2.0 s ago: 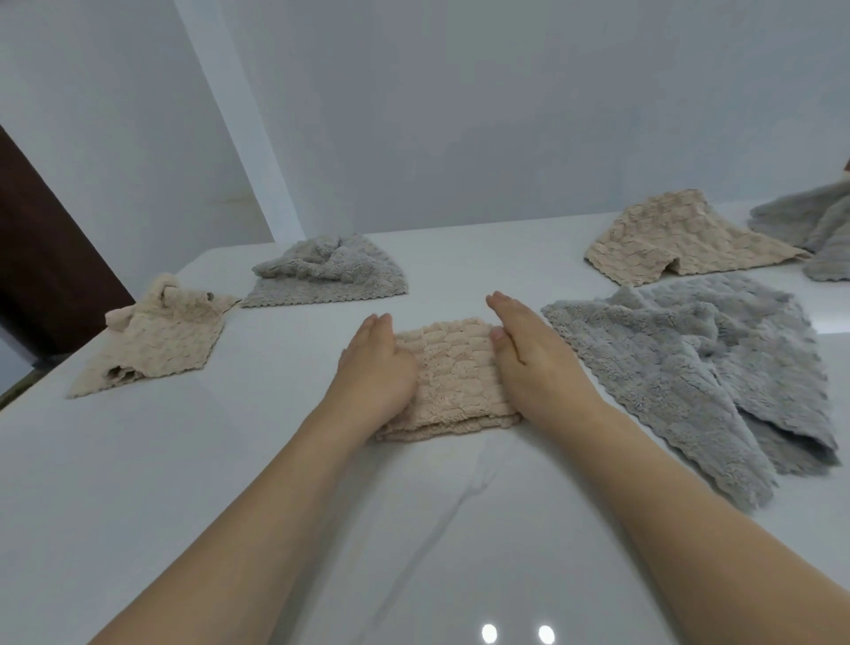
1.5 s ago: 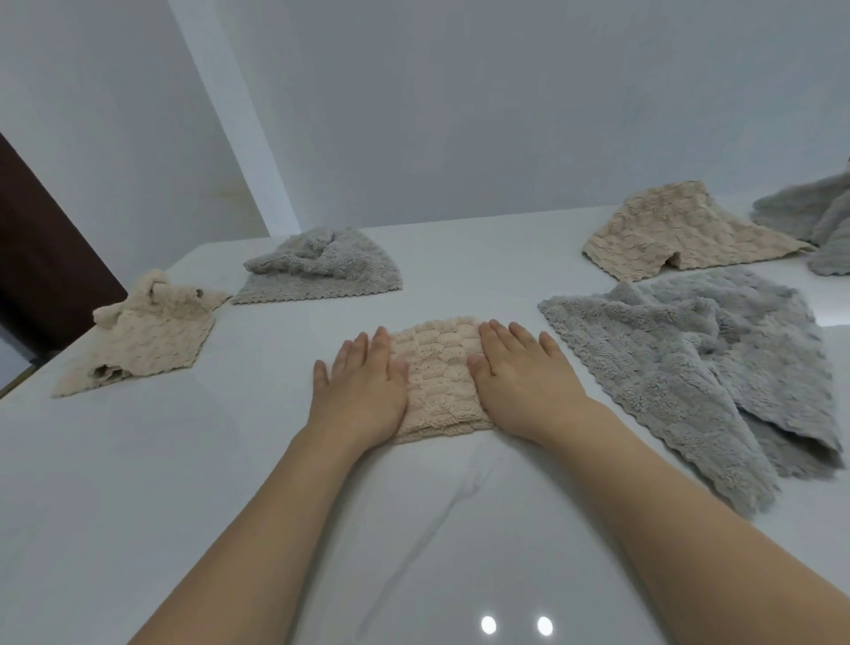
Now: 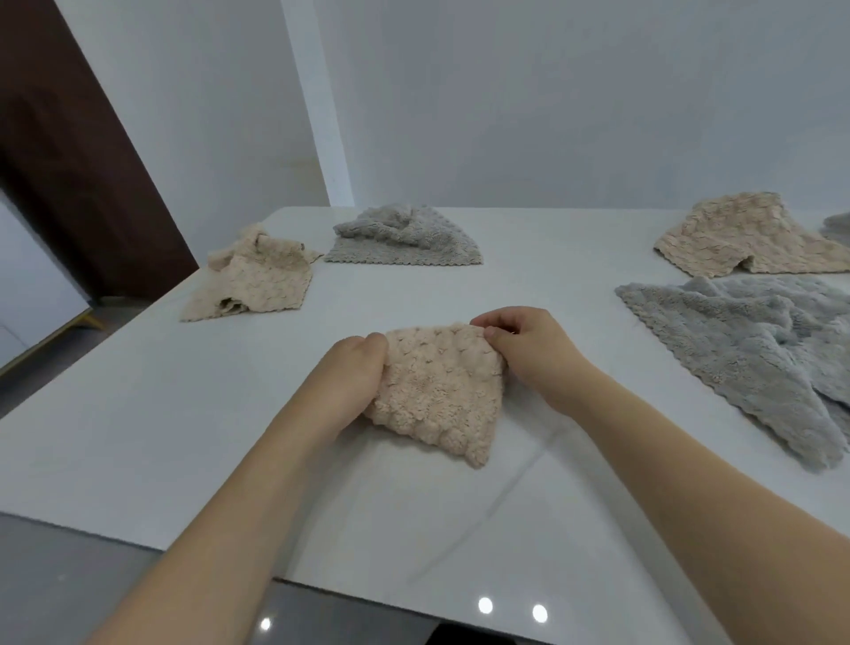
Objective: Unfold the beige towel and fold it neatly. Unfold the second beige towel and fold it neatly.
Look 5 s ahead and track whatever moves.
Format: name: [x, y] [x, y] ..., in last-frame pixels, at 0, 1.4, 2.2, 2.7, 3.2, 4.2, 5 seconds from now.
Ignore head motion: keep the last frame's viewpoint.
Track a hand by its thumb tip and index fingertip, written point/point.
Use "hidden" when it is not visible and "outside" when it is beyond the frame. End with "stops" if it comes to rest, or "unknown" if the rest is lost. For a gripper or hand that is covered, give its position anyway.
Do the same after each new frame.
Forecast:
beige towel: [436, 388] [262, 448] stops
beige towel: [255, 277] [255, 277] [260, 270] [356, 232] [577, 238] [515, 369] [509, 372]
left hand: [377, 341]/[377, 364] [211, 385]/[207, 392] [237, 300]/[239, 287] [266, 219]/[278, 216] [467, 103]/[454, 100] [436, 272]/[437, 262] [476, 288]/[463, 266]
right hand: [489, 330]/[470, 329] [359, 368]/[346, 364] [278, 296]/[290, 292] [420, 186]/[417, 201] outside [585, 262]/[586, 271] [530, 281]/[527, 262]

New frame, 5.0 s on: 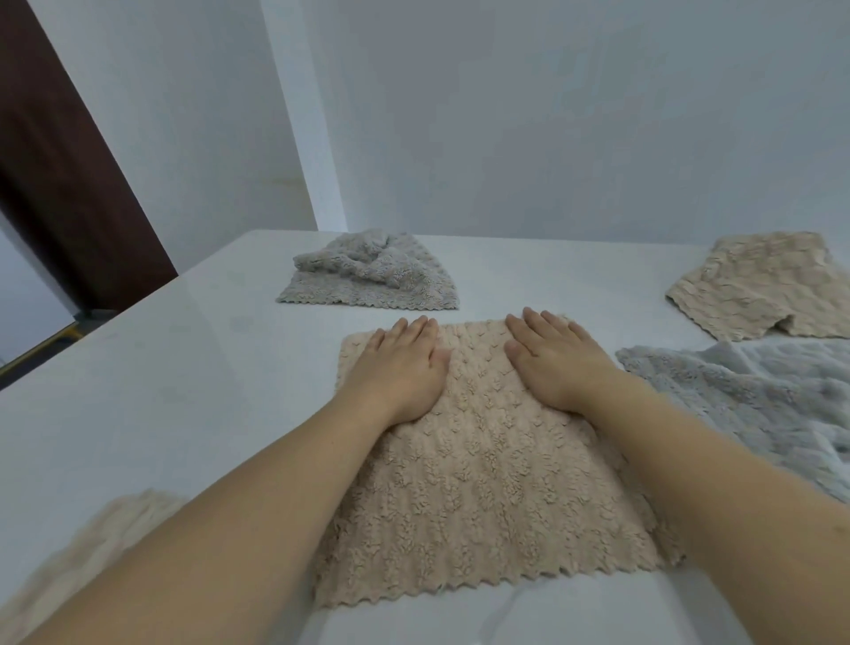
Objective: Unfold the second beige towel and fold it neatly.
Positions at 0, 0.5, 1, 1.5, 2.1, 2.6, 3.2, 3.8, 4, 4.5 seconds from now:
left hand: [442, 344]/[432, 314] [374, 354]/[357, 327] [464, 391]/[450, 349] [387, 393]/[361, 352] [432, 460]/[410, 401] [428, 399]/[405, 355] [449, 346]/[445, 317] [395, 354]/[385, 325] [403, 349]/[390, 318] [432, 382]/[415, 344]
right hand: [510, 338]/[510, 310] [547, 343]/[550, 314] [501, 386]/[505, 348] [555, 387]/[563, 348] [582, 448]/[581, 395] [558, 403]/[557, 355] [496, 344]/[495, 315] [540, 350]/[546, 319] [525, 345]/[533, 305] [511, 381]/[514, 344]

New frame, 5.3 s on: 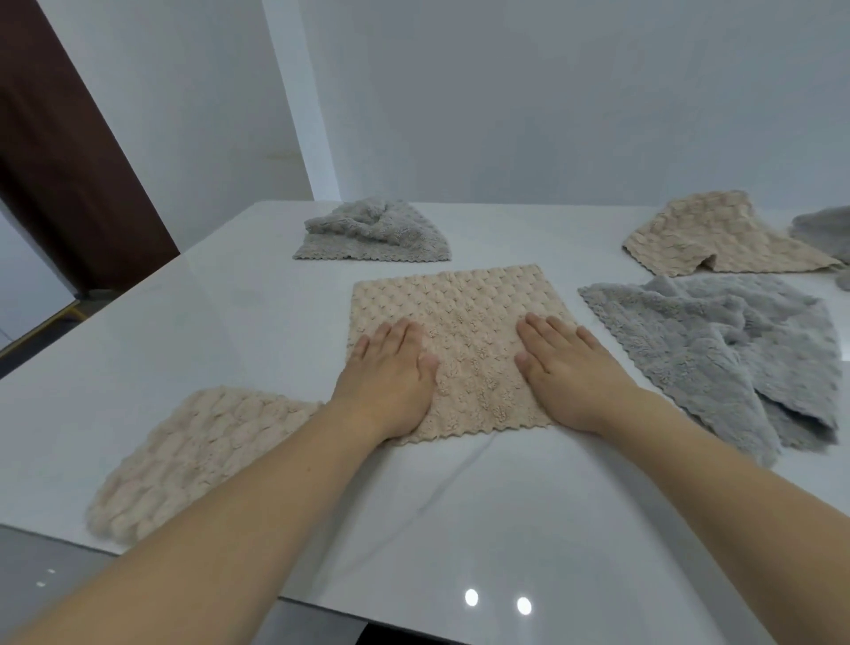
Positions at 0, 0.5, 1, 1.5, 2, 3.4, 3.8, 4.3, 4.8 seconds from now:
beige towel: [467, 346] [469, 345] [476, 348] [485, 371] [473, 337] [476, 341] [471, 338] [480, 331] [488, 325]
left hand: [430, 351]/[415, 319] [453, 412]/[437, 379] [420, 401]/[427, 404] [405, 340]/[395, 360] [404, 285]/[400, 298] [396, 300]/[386, 311] [384, 299]/[377, 312] [387, 295]/[387, 295] [409, 282]/[409, 287]
right hand: [520, 347]/[519, 315] [497, 391]/[492, 354] [550, 416]/[523, 396] [559, 324]/[560, 338] [544, 272]/[535, 281] [532, 279]/[543, 285] [548, 282]/[542, 279] [562, 274]/[546, 258] [583, 270]/[572, 258]

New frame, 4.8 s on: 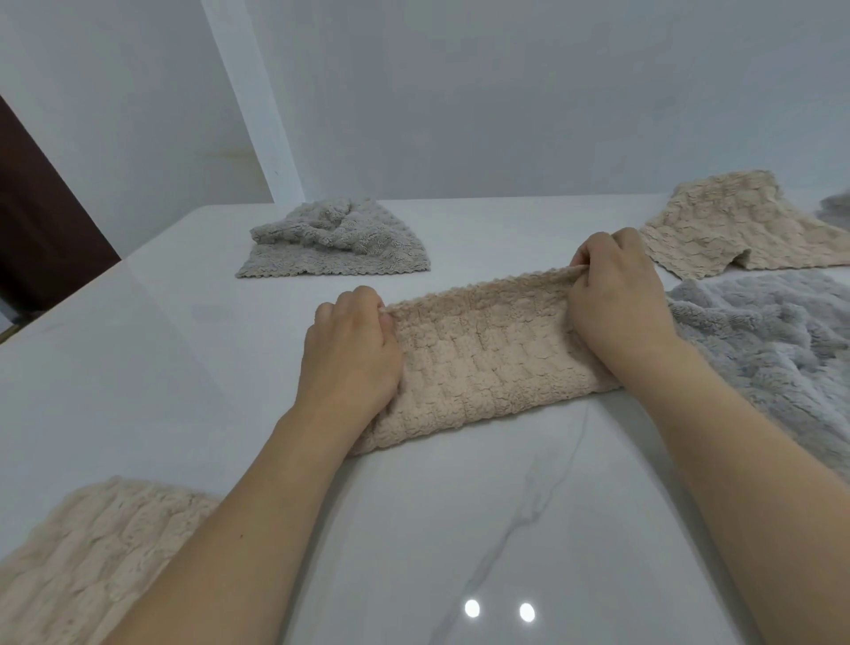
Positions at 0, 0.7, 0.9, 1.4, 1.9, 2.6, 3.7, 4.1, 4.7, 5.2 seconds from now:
beige towel: [483, 356] [478, 362] [486, 361] [480, 364] [485, 365] [475, 360] [459, 371] [484, 389] [483, 382] [494, 411]
left hand: [378, 309]/[378, 314] [432, 317]/[437, 299] [470, 343]/[457, 308] [428, 353]/[409, 314] [469, 354]/[452, 311] [413, 351]/[386, 311] [481, 443]/[466, 471] [430, 540]/[507, 448] [392, 465]/[438, 439] [455, 497]/[458, 519]
right hand: [598, 279]/[583, 264] [503, 302]/[498, 293] [507, 327]/[503, 295] [528, 322]/[520, 290] [498, 326]/[491, 295] [538, 304]/[543, 274] [509, 343]/[492, 318] [497, 329]/[473, 309] [501, 326]/[484, 303] [518, 325]/[491, 323]

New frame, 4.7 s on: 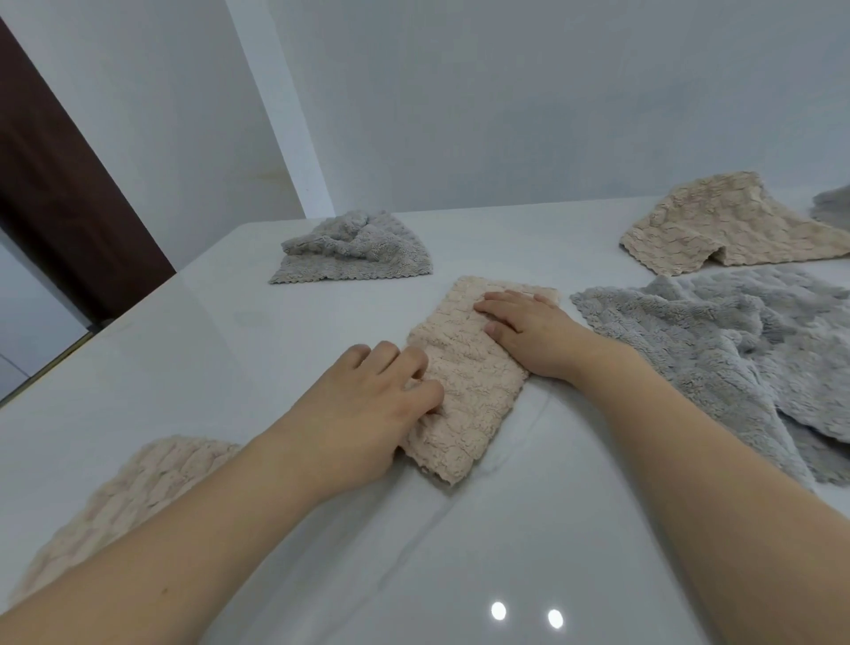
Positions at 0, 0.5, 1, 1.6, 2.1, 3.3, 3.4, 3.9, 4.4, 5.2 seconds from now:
beige towel: [465, 366] [471, 388] [475, 350] [475, 351] [471, 348] [475, 350] [474, 349] [474, 346] [480, 340] [471, 334]
left hand: [380, 425]/[422, 409] [430, 451]/[432, 468] [476, 295]/[480, 301] [450, 294]/[435, 315] [443, 297]/[443, 299] [456, 301]/[450, 299] [455, 300]/[449, 297] [438, 295]/[434, 317] [444, 315]/[420, 346] [415, 328]/[414, 311]
right hand: [485, 319]/[474, 300] [500, 319]/[477, 317] [520, 251]/[527, 308] [541, 300]/[529, 306] [516, 295]/[531, 315] [486, 294]/[509, 300] [488, 296]/[511, 298] [486, 293]/[519, 306] [487, 282]/[520, 300] [507, 278]/[514, 290]

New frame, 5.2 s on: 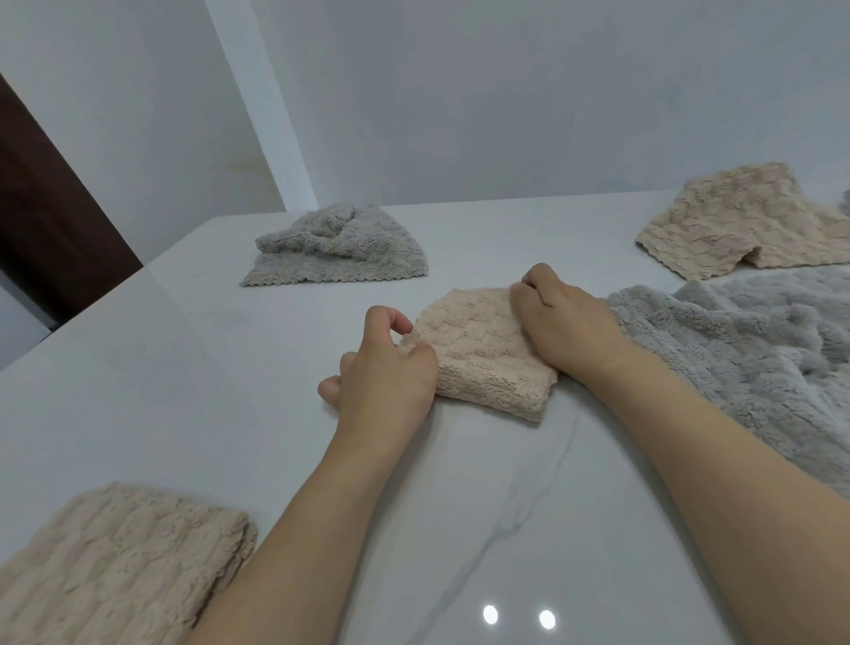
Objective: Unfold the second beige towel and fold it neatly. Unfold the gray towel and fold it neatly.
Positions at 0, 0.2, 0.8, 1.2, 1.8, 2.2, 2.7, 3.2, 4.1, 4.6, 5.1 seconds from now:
beige towel: [478, 350] [479, 349] [475, 343] [477, 344] [480, 339] [474, 324] [474, 326] [296, 313] [81, 339] [54, 337] [54, 337]
left hand: [412, 344]/[411, 323] [405, 356]/[401, 327] [535, 385]/[502, 373] [520, 414]/[515, 386] [529, 377]/[518, 353] [429, 293]/[422, 329] [425, 297]/[410, 313] [243, 264]/[252, 285] [46, 326]/[42, 344] [10, 310]/[6, 297] [272, 278]/[285, 270]
right hand: [518, 283]/[525, 297] [529, 297]/[517, 292] [524, 293]/[512, 293] [528, 289]/[515, 288] [517, 286]/[511, 270] [497, 252]/[506, 223] [521, 253]/[529, 287] [366, 256]/[374, 279] [145, 299]/[155, 303] [186, 272]/[193, 274] [369, 270]/[374, 262]

